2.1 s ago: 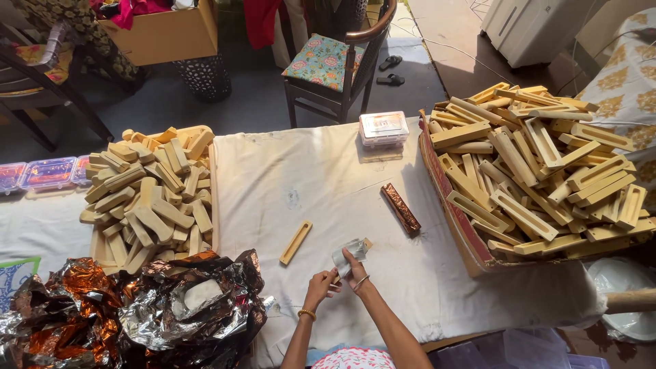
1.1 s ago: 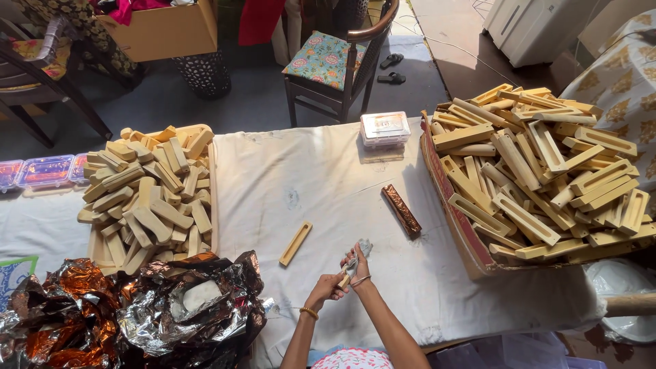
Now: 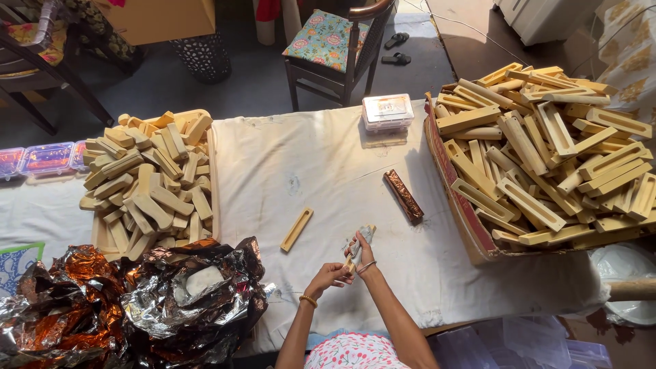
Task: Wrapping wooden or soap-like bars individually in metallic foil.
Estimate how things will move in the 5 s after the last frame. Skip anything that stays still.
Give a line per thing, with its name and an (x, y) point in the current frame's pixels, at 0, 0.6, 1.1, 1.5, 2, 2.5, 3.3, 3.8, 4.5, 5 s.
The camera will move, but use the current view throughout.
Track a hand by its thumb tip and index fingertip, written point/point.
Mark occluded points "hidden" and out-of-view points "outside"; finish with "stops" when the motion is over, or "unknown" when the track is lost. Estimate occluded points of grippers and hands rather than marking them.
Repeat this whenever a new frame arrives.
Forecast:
wooden bar: (355, 256) (352, 256) (333, 236) (318, 259) (336, 265) (348, 251) (347, 256) (349, 247) (343, 239) (331, 248)
grooved wooden bar: (297, 230) (297, 230) (297, 230) (297, 230) (297, 230) (297, 230) (297, 230) (288, 229) (328, 249) (331, 255)
grey wiping cloth: (359, 242) (367, 246) (342, 259) (341, 265) (352, 236) (373, 234) (424, 238) stops
left hand: (348, 265)/(352, 272) (343, 260)/(342, 262) (319, 246)/(310, 232) (304, 246)/(305, 245) (331, 257)/(335, 275) (341, 256)/(330, 258) (331, 263)/(328, 255) (290, 249)/(274, 234) (301, 261)/(304, 238) (312, 260)/(308, 240)
right hand: (357, 231)/(356, 239) (372, 230)/(368, 239) (329, 251)/(328, 253) (327, 263)/(332, 266) (352, 229)/(355, 229) (380, 220)/(375, 225) (366, 239)/(365, 236) (359, 246)/(361, 262) (357, 249)/(360, 234) (354, 252)/(348, 241)

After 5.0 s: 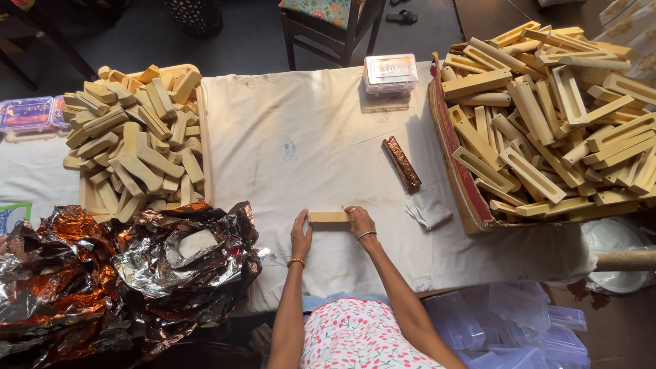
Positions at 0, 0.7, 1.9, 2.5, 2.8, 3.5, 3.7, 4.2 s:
wooden bar: (330, 216) (329, 215) (318, 200) stops
grooved wooden bar: (330, 223) (329, 223) (319, 206) (319, 206) (319, 206) hidden hidden hidden
copper and silver foil sheet: hidden hidden (214, 215) (185, 191) (230, 175) (310, 207) (331, 200) (329, 206)
left hand: (311, 228)/(306, 208) (313, 227)/(307, 208) (212, 240)/(189, 223) (215, 244)/(204, 227) (225, 211)/(209, 203) (332, 225)/(331, 221) (324, 226)/(325, 218) (302, 222)/(299, 220)
right hand: (353, 221)/(347, 210) (353, 219)/(345, 208) (222, 207)/(219, 199) (204, 176)/(207, 173) (260, 164)/(264, 162) (332, 205)/(339, 198) (350, 201)/(353, 196) (359, 195)/(361, 190)

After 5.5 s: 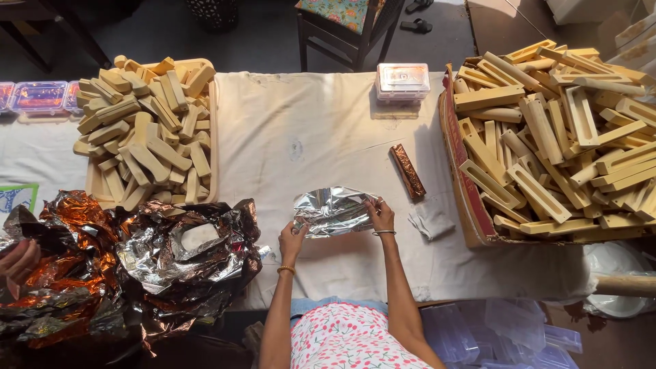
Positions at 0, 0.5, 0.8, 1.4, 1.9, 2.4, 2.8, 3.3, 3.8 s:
wooden bar: (335, 200) (335, 200) (335, 200) (335, 200) (335, 200) (335, 200) (335, 200) (335, 200) (347, 205)
copper and silver foil sheet: (334, 211) (332, 227) (331, 222) (331, 226) (333, 224) (326, 256) (321, 242) (326, 237) (323, 241)
left hand: (307, 222)/(300, 228) (302, 220)/(299, 232) (299, 219)/(295, 227) (301, 234)/(292, 240) (300, 235)/(294, 233) (327, 240)/(327, 235) (311, 223)/(306, 223) (306, 220)/(302, 219) (302, 225)/(292, 225)
right hand: (366, 201)/(372, 204) (362, 206)/(364, 204) (366, 202)/(368, 201) (368, 204)/(371, 206) (371, 203)/(374, 206) (341, 226)/(344, 222) (339, 224)/(342, 221) (335, 224)/(339, 229) (350, 222)/(363, 212)

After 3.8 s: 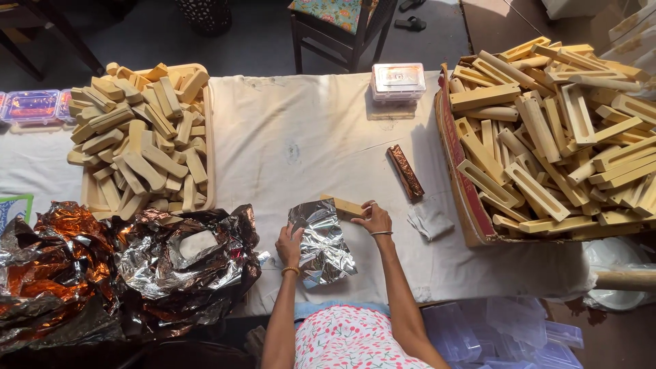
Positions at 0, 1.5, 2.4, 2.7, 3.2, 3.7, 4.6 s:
wooden bar: (345, 207) (350, 194) (342, 209) (347, 212) (349, 211) (355, 209) (354, 214)
copper and silver foil sheet: (322, 243) (339, 239) (339, 242) (333, 229) (338, 235) (339, 241) (340, 244)
left hand: (301, 228)/(291, 228) (327, 241)/(309, 224) (324, 247)/(309, 224) (320, 246)/(309, 225) (343, 256)/(333, 217) (342, 260)/(352, 241) (348, 246)/(324, 215)
right hand: (349, 223)/(361, 212) (358, 207)/(357, 196) (344, 215)/(348, 199) (347, 219)/(348, 204) (343, 218)/(348, 204) stops

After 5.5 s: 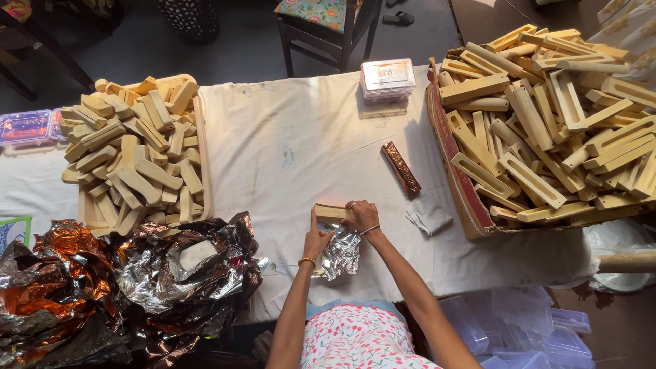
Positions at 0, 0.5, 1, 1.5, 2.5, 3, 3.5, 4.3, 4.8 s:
copper and silver foil sheet: (337, 246) (334, 235) (337, 239) (339, 243) (339, 240) (339, 238) (339, 237) (338, 234) (338, 229)
left hand: (332, 233)/(308, 206) (330, 210)/(333, 194) (331, 216)/(331, 210) (330, 220)/(331, 210) (331, 215)/(329, 210) (329, 222)/(331, 208) (325, 222)/(328, 210) (330, 219)/(329, 207) (325, 217)/(326, 212)

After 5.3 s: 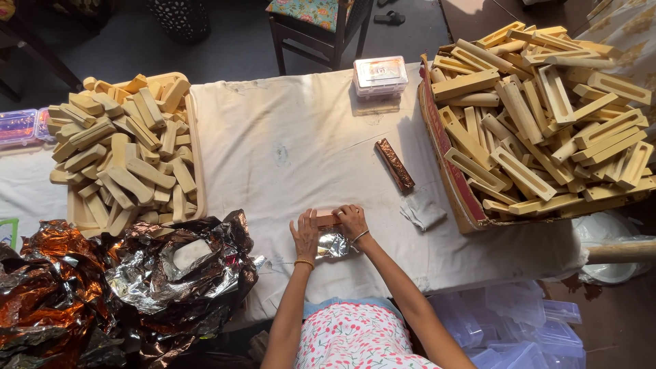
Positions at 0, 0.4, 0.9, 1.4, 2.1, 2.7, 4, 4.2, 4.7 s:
copper and silver foil sheet: (332, 235) (330, 229) (337, 229) (333, 226) (325, 226) (321, 223) stops
left hand: (318, 226)/(316, 210) (324, 228)/(313, 201) (315, 215)/(318, 211) (316, 224)/(317, 216) (324, 234)/(311, 206) (319, 239)/(323, 229) (316, 243)/(325, 228) (317, 242)/(326, 226) (316, 247)/(317, 232)
right hand: (335, 224)/(333, 210) (337, 219)/(334, 206) (355, 221)/(352, 207) (340, 212)/(342, 201) (338, 224)/(335, 218) (337, 223)/(334, 217) (330, 221)/(328, 208) (329, 222)/(327, 209) (333, 216)/(328, 209)

